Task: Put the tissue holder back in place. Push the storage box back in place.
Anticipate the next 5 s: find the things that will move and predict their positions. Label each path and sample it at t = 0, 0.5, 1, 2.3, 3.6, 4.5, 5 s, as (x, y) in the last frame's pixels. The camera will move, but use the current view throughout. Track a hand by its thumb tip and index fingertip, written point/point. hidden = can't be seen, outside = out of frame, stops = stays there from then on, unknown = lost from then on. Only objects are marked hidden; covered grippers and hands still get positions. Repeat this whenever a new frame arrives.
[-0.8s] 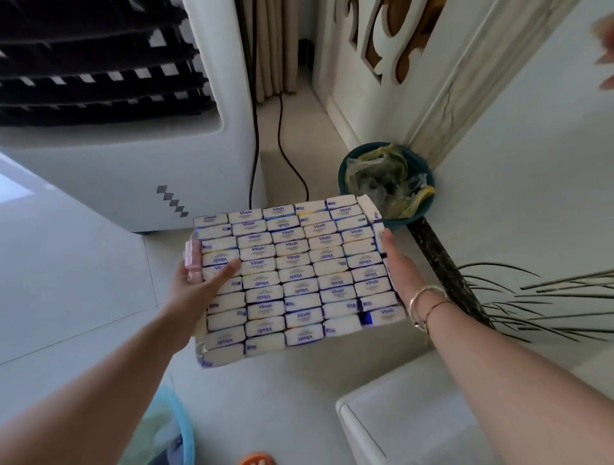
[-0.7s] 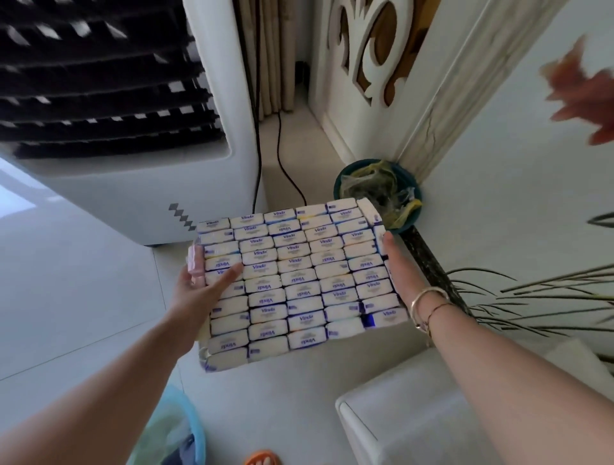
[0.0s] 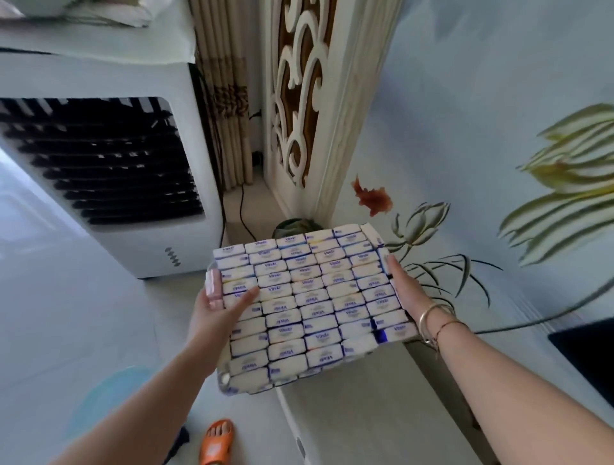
box of Vinda tissue packs: (309, 305) (384, 372) (390, 372) hidden hidden hidden hidden
left hand: (262, 289)/(229, 280) (343, 372)/(291, 355) (358, 372)/(303, 361) unknown
right hand: (387, 252)/(366, 282) (457, 303)/(443, 333) (462, 307)/(468, 319) unknown

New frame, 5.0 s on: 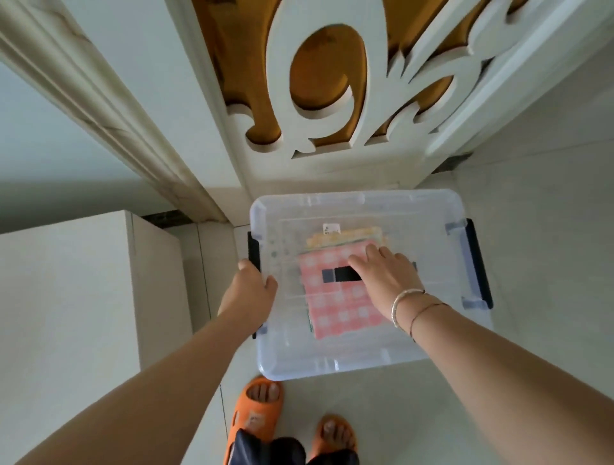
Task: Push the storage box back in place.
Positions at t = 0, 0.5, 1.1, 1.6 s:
clear plastic storage box with black handle: (365, 280) (268, 316) outside outside
left hand: (269, 273)/(258, 275) outside outside outside
right hand: (385, 282)/(356, 259) (207, 326)/(152, 261) outside outside

